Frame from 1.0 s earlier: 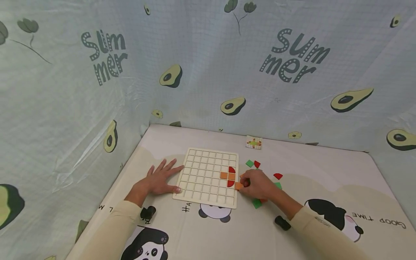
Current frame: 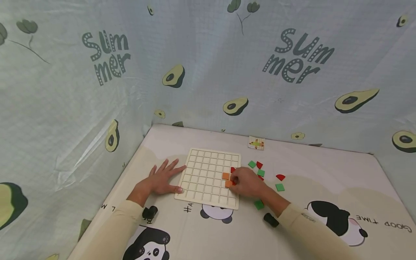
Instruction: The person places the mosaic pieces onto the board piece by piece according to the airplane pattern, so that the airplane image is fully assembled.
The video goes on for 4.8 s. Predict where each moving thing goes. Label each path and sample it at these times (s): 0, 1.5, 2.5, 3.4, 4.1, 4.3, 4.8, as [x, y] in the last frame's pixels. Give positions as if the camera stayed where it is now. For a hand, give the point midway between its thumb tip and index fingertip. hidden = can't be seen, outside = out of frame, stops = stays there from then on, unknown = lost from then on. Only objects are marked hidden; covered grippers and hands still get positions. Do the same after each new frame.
green square tile: [280, 188] hidden [279, 188] [269, 183] [249, 179] [245, 179] [238, 178]
right hand: [228, 186] [255, 176] [278, 188] [268, 184] [248, 181] [244, 181] [237, 180]

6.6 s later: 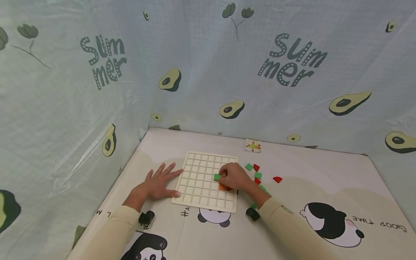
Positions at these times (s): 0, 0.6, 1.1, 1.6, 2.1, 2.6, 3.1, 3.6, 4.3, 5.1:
green square tile: [267, 193] [267, 193] [267, 193] [267, 193] [268, 194] [267, 192] [261, 190] [249, 187] [232, 186] [218, 186]
right hand: [216, 178] [216, 177] [239, 176] [264, 191] [265, 195] [266, 195] [261, 193] [250, 191] [231, 188] [220, 187]

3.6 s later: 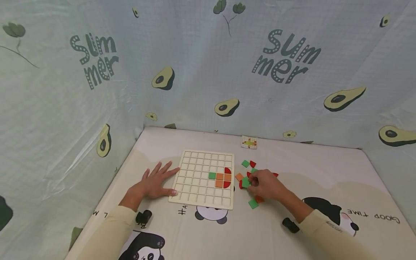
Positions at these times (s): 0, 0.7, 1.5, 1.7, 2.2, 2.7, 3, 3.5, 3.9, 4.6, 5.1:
green square tile: [245, 183] [228, 183] [215, 184] [213, 184] stops
green square tile: [256, 184] [256, 184] [256, 184] [256, 184] [256, 184] [256, 184] [256, 184] [256, 184] [254, 183] [253, 182] [247, 181]
right hand: [247, 187] [228, 185] [217, 185] [215, 185] [212, 185] [221, 181] [235, 181] [252, 182] [254, 186] [253, 185] [247, 185]

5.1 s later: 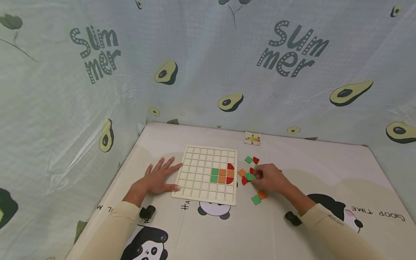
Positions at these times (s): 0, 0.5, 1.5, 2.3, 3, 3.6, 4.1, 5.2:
green square tile: [250, 177] [239, 176] [215, 172] [208, 170] stops
green square tile: [256, 199] [256, 199] [256, 199] [256, 199] [256, 199] [256, 199] [254, 198] [232, 187]
right hand: [251, 180] [238, 179] [215, 174] [208, 172] [221, 176] [252, 199] [251, 201] [231, 189]

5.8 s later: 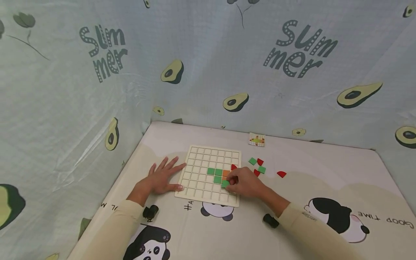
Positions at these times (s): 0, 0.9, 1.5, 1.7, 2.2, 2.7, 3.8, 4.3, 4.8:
green square tile: [225, 183] [213, 178] stops
right hand: [223, 186] [211, 181] [208, 181] [208, 180] [208, 180] [205, 177] [223, 174] [251, 177] [251, 179]

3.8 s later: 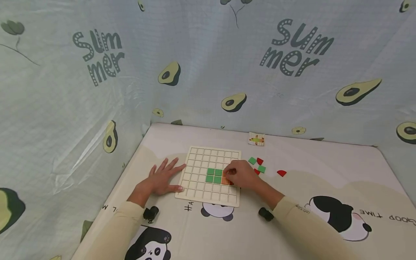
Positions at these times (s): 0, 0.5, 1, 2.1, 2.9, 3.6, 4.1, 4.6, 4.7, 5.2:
green square tile: [252, 178] [252, 178] [252, 178] [227, 174] [212, 172] [206, 172] stops
right hand: [223, 175] [250, 177] [251, 179] [225, 175] [211, 174] [204, 173] [201, 172] [200, 171] [200, 171] [225, 162]

